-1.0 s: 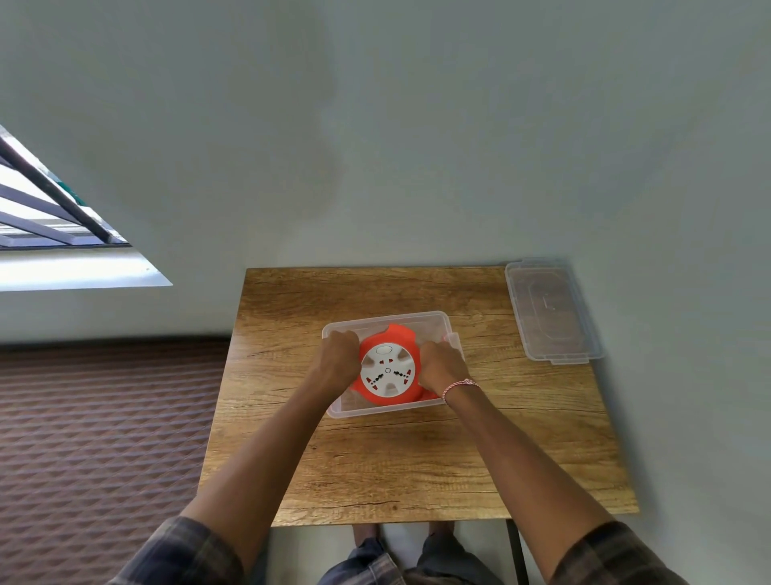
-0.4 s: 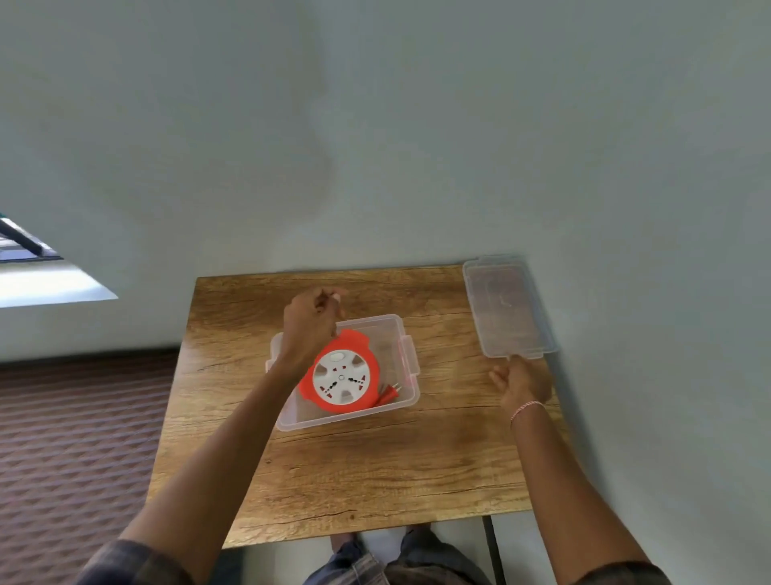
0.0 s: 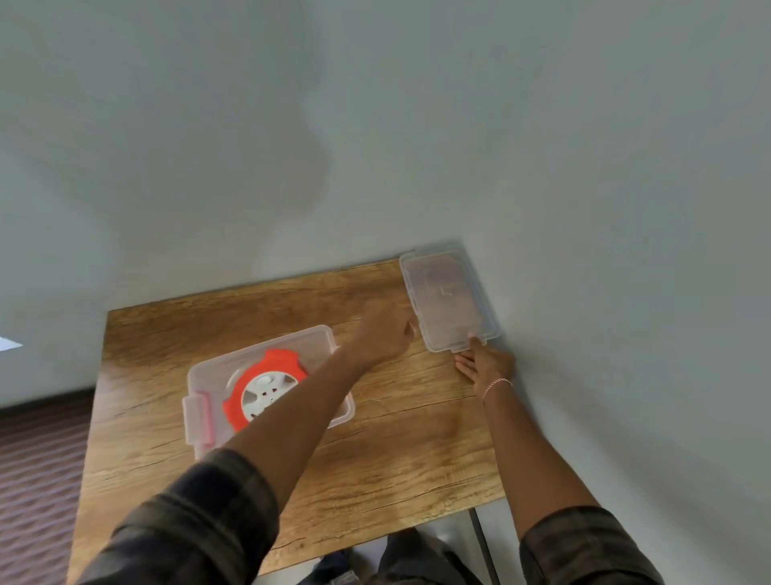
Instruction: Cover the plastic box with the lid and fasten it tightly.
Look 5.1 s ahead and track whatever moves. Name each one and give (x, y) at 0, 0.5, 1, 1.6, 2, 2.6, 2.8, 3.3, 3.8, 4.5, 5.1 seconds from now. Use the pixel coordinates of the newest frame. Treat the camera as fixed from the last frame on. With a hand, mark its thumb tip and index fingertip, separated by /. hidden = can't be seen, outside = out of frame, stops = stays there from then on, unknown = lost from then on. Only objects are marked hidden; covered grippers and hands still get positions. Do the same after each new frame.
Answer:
clear plastic lid: (448, 298) (440, 297) (314, 324) (264, 395) stops
left hand: (408, 329)/(413, 329) (366, 269)/(389, 298) (224, 322)/(243, 315) (179, 403)/(191, 388) (187, 399)/(164, 392) (190, 404)/(167, 404) (192, 403)/(176, 405) (196, 407)/(186, 412) (193, 408)/(189, 415) (192, 406)/(192, 425) (191, 418)/(191, 412)
right hand: (466, 339)/(466, 349) (471, 352)/(485, 344) (401, 319)/(402, 316) (330, 367)/(334, 349) (330, 370)/(335, 352) (330, 372)/(336, 357) (331, 373)/(336, 359) (333, 375)/(340, 360) (333, 375)/(339, 360) (335, 366)/(342, 373) (328, 383)/(333, 364)

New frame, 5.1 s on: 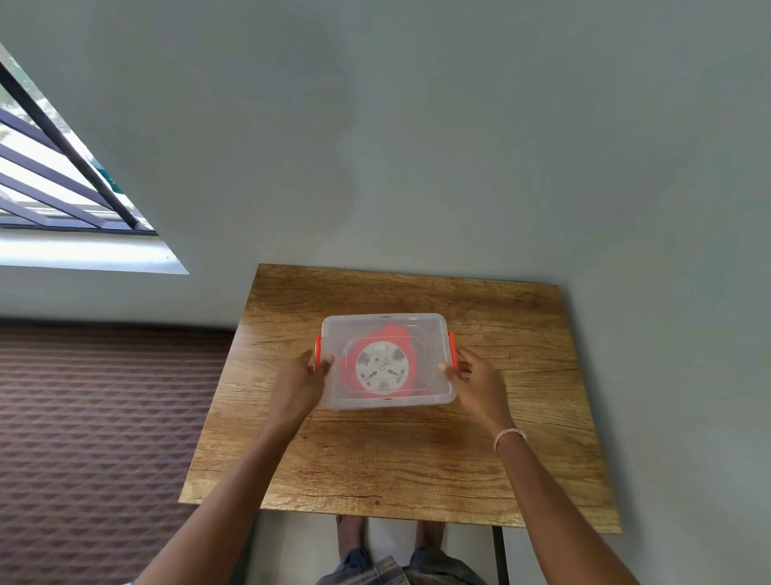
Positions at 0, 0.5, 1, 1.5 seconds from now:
orange and white power strip reel: (382, 365) (380, 343) (382, 294) (382, 279)
clear plastic box with red latches: (385, 363) (385, 340) (385, 293) (385, 279)
clear plastic lid: (385, 359) (385, 337) (385, 287) (385, 273)
left hand: (329, 356)/(324, 354) (325, 346)/(325, 344) (330, 294)/(336, 300) (333, 280)/(336, 287)
right hand: (442, 363)/(447, 350) (439, 354)/(451, 338) (433, 308)/(446, 298) (432, 291)/(444, 282)

